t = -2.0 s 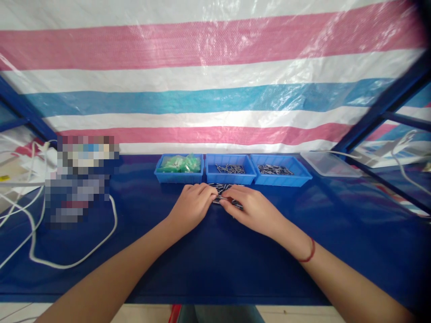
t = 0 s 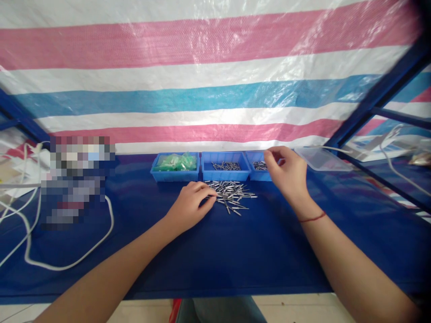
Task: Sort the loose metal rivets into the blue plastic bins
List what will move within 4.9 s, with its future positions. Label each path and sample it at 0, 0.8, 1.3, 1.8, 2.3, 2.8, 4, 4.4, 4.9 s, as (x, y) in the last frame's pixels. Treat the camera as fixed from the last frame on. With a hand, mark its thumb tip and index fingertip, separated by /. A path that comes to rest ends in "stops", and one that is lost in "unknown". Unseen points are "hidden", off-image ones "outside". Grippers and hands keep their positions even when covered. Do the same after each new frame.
silver metal rivet: hidden hidden hidden hidden (216, 201) (215, 196) (234, 172) hidden hidden
left hand: (215, 199)/(219, 197) (218, 208)/(217, 189) (223, 215)/(223, 194) (217, 204)/(218, 202) (215, 198)/(216, 200) (214, 193)/(212, 186) (213, 195)/(216, 188) (198, 197)/(196, 190) (198, 202)/(198, 204)
right hand: (266, 155)/(263, 156) (245, 220)/(236, 191) (229, 202)/(227, 204) (224, 208)/(218, 206) (219, 204)/(217, 203) (215, 201)/(215, 207) (237, 173)/(235, 176) (283, 154)/(286, 149) (239, 176)/(234, 174)

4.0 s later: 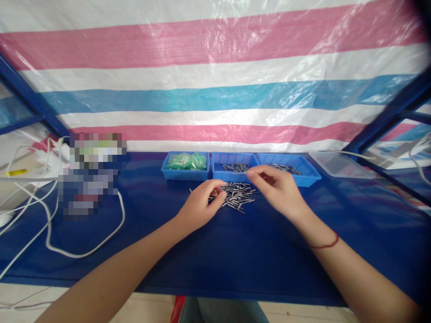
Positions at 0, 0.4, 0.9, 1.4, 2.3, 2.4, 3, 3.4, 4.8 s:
left hand: (224, 195)/(227, 187) (208, 196)/(205, 189) (208, 201)/(207, 203) (216, 196)/(215, 198) (224, 190)/(225, 190) (224, 191)/(224, 190) (222, 189)/(225, 189) (223, 190)/(225, 188) (227, 195)/(225, 197)
right hand: (250, 174)/(247, 176) (298, 157)/(301, 151) (252, 177)/(246, 174) (235, 193)/(230, 197) (225, 197)/(222, 202) (225, 197)/(224, 203) (228, 195)/(228, 198) (233, 188)/(234, 190) (231, 191)/(231, 194)

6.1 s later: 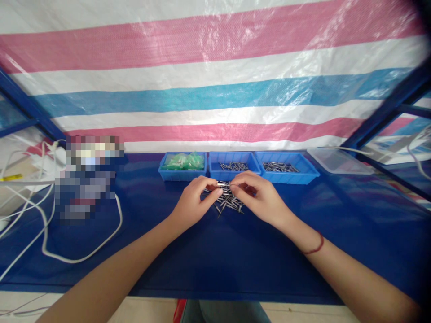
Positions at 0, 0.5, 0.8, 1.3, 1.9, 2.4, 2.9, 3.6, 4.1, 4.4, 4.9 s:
silver metal rivet: hidden hidden hidden hidden (224, 193) (225, 189) (223, 190) (223, 190) (264, 160) hidden hidden
left hand: (221, 192)/(220, 188) (226, 211)/(229, 201) (223, 205)/(224, 204) (228, 214)/(224, 205) (225, 199)/(224, 198) (222, 194)/(223, 193) (221, 191)/(221, 192) (220, 190)/(222, 190) (226, 210)/(228, 196) (224, 208)/(225, 205) (223, 204)/(221, 204)

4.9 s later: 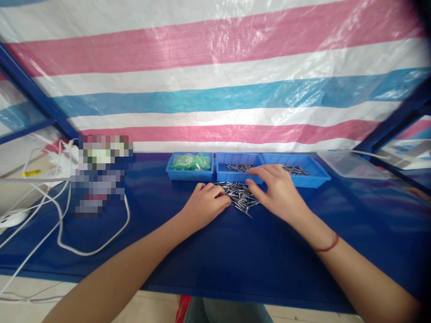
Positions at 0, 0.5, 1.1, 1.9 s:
silver metal rivet: hidden hidden (230, 199) (229, 186)
left hand: (229, 204)/(228, 204) (230, 204)/(230, 204) (229, 201)/(233, 200) (224, 189)/(230, 185)
right hand: (250, 181)/(247, 175) (233, 203)/(231, 204) (234, 201)/(232, 203) (236, 189)/(233, 190)

